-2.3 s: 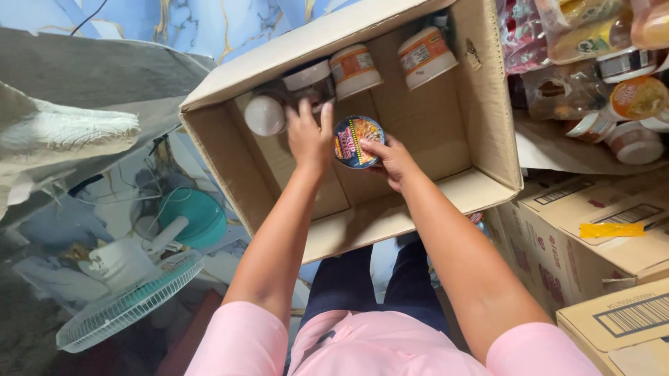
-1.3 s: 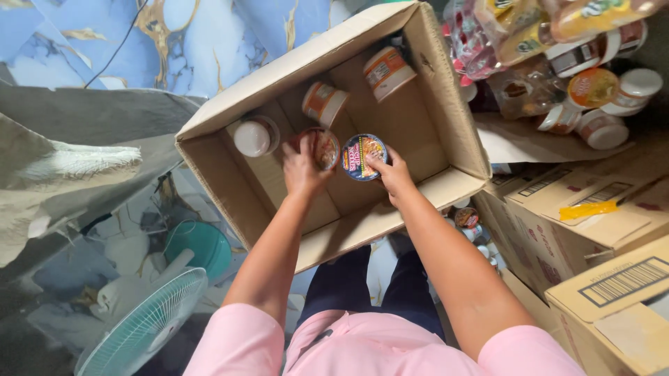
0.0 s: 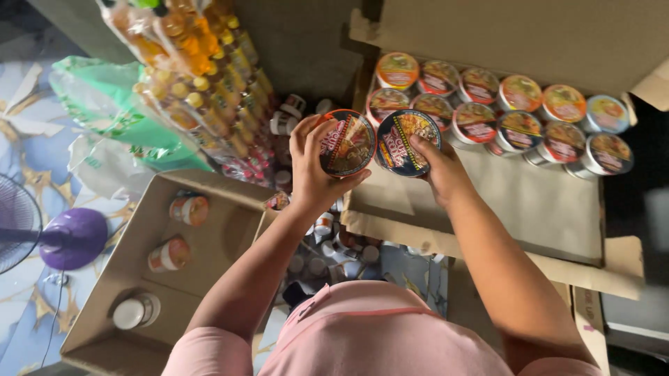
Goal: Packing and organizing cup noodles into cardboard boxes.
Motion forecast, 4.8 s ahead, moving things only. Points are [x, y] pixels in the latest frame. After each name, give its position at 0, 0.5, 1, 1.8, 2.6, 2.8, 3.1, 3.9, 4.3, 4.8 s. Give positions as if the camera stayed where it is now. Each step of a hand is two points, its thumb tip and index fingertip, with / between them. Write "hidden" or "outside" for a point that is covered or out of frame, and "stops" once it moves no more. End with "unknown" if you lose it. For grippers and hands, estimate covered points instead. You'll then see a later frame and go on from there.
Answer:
noodle cup with dark blue lid: [409, 143] [479, 168] [487, 160] [550, 173] [598, 173] [598, 173] [602, 172] [608, 171] [608, 171] hidden
noodle cup with red and black lid: [344, 143] [442, 150] [451, 150] [507, 169] [555, 163] [556, 160] [558, 160] [559, 160] [570, 147] [552, 126]
left hand: [366, 172]/[333, 122] [441, 180]/[438, 129] [455, 192]/[439, 140] [496, 201]/[486, 160] [535, 195]/[532, 159] [538, 192]/[534, 155] [537, 193]/[537, 157] [536, 192]/[536, 159] [518, 173]/[518, 156] [382, 156]/[379, 143]
right hand: [417, 138]/[413, 131] [487, 162]/[483, 156] [490, 156]/[498, 139] [529, 200]/[537, 162] [587, 203]/[585, 176] [586, 201]/[583, 177] [566, 196]/[580, 174] [555, 188]/[555, 176] [526, 168]/[528, 154] [392, 148]/[380, 125]

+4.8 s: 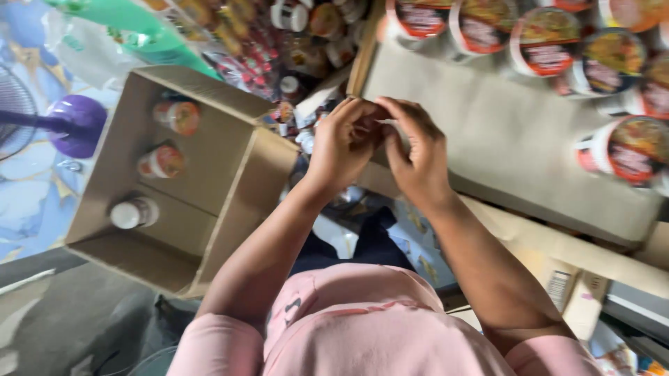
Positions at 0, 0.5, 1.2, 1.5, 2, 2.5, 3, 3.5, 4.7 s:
brown-label noodle cup with red rim: hidden hidden [273, 171] [273, 171] [273, 171] [299, 173] [307, 179] [289, 174] [100, 222]
noodle cup with orange lid: hidden hidden [306, 181] [306, 181] [306, 181] [323, 183] [326, 181] [312, 166] [122, 174]
left hand: [382, 131]/[381, 115] [275, 163]/[273, 152] [316, 191]/[313, 189] [327, 202]/[319, 196] [335, 191]/[327, 187] [336, 202]/[335, 182] [344, 194]/[328, 184] [317, 172]/[306, 177] [124, 199]/[84, 203]
right hand: [394, 129]/[382, 97] [256, 159]/[244, 145] [309, 184]/[305, 179] [343, 198]/[344, 189] [348, 205]/[352, 189] [343, 209]/[352, 190] [347, 196]/[352, 182] [339, 163]/[341, 156] [144, 153]/[134, 135]

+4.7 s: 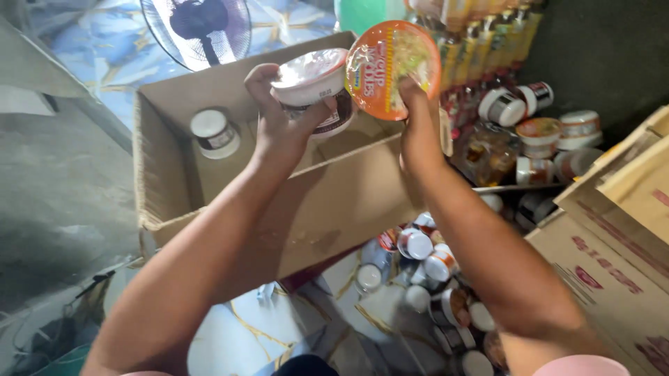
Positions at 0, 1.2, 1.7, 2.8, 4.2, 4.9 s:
brown-label noodle cup with red rim: [314, 92] [282, 164] stops
noodle cup with orange lid: [393, 71] [353, 142] stops
light blue noodle cup: [418, 299] [418, 299] [418, 299] [404, 297] [456, 280] [312, 138]
dark-label noodle cup with red lid: [450, 308] [450, 308] [450, 308] [431, 291] [505, 246] [375, 109]
left hand: [330, 105]/[278, 68] [321, 117]/[318, 93] [444, 191]/[444, 163] [403, 305]/[414, 280] [458, 308]/[455, 247] [331, 165]/[293, 103]
right hand: [416, 80]/[409, 58] [344, 102]/[337, 92] [451, 163]/[442, 163] [421, 293]/[441, 288] [520, 273]/[555, 242] [360, 117]/[402, 83]

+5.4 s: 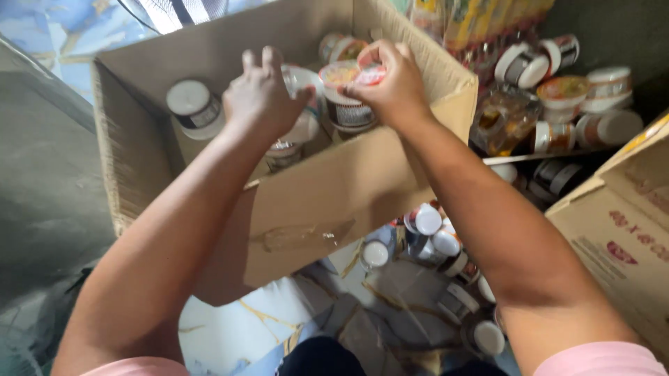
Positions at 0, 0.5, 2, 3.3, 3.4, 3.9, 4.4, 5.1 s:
light blue noodle cup: [296, 99] hidden hidden [231, 195] stops
black-label noodle cup with red lid: [457, 303] [457, 303] [449, 306] [308, 171] [299, 166] hidden hidden hidden
white noodle cup with dark label: [486, 337] [486, 337] [462, 328] [369, 139] [357, 135] hidden hidden hidden
left hand: [310, 92]/[271, 57] [445, 194]/[453, 175] [448, 321]/[439, 294] [332, 183]/[286, 144] [325, 181]/[278, 141] [370, 206]/[373, 190] [447, 276]/[449, 271] [416, 293]/[427, 282]
right hand: [341, 88]/[366, 62] [460, 180]/[472, 171] [456, 339]/[475, 316] [358, 165]/[398, 115] [345, 160]/[387, 110] [380, 209]/[387, 192] [441, 277]/[442, 270] [430, 356]/[447, 309]

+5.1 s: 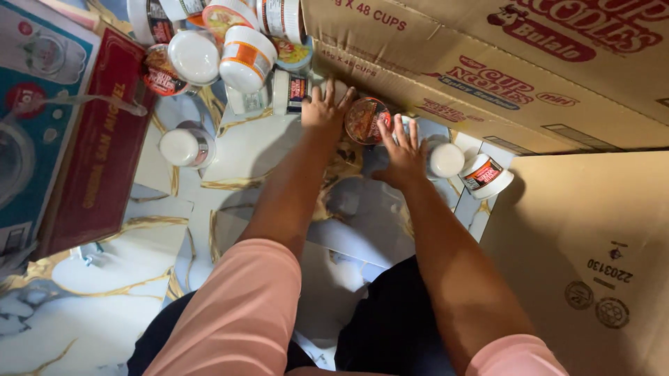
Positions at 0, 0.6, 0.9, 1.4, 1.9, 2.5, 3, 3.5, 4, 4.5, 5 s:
white noodle cup with orange label: [332, 96] [350, 169] [325, 140] hidden hidden hidden hidden hidden hidden hidden hidden
noodle cup with red and black lid: [368, 120] [384, 145] [373, 134] [459, 156] hidden hidden hidden hidden hidden hidden hidden
noodle cup with light blue lid: [406, 129] [406, 129] [406, 129] [406, 129] [406, 129] [406, 129] [406, 129] [406, 129] [406, 129] [326, 178] [338, 186]
white noodle cup with light blue label: [444, 159] [444, 159] [444, 159] [444, 159] [444, 159] [444, 159] [444, 159] [444, 159] [444, 159] [336, 192] [355, 179]
white noodle cup with red and black label: [486, 176] [486, 176] [486, 176] [486, 176] [486, 176] [486, 176] [486, 176] [486, 176] [486, 176] [376, 156] [397, 148]
left hand: [341, 110]/[351, 88] [358, 183]/[358, 150] [344, 152]/[315, 113] unknown
right hand: [372, 180]/[380, 120] [370, 165]/[380, 121] [359, 159]/[379, 108] [387, 154]/[488, 84] unknown

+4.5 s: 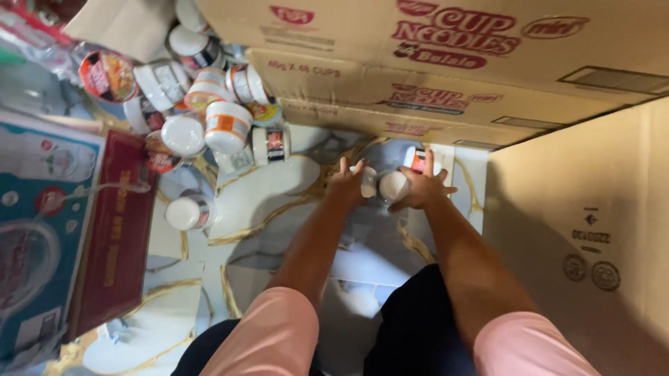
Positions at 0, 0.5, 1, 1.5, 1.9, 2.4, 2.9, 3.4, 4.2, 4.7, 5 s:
noodle cup with light blue lid: [363, 182] [380, 193] [357, 197] [369, 166] [365, 173] [330, 184] [317, 224] hidden hidden hidden hidden
white noodle cup with light blue label: [396, 187] [410, 191] [391, 200] [467, 185] [426, 178] [389, 183] [442, 235] hidden hidden hidden hidden
white noodle cup with red and black label: [422, 161] [434, 164] [399, 166] [406, 174] [392, 179] [393, 180] [394, 184] hidden hidden hidden hidden
left hand: [366, 202]/[363, 159] [369, 203]/[355, 160] [363, 206]/[350, 177] [363, 164]/[361, 157] [355, 165]/[368, 171] [316, 171]/[346, 170] [300, 179]/[337, 147] unknown
right hand: [391, 213]/[400, 169] [405, 209]/[406, 175] [398, 219]/[389, 186] [475, 195]/[468, 170] [434, 176]/[446, 161] [397, 175]/[406, 146] [439, 212]/[471, 143] unknown

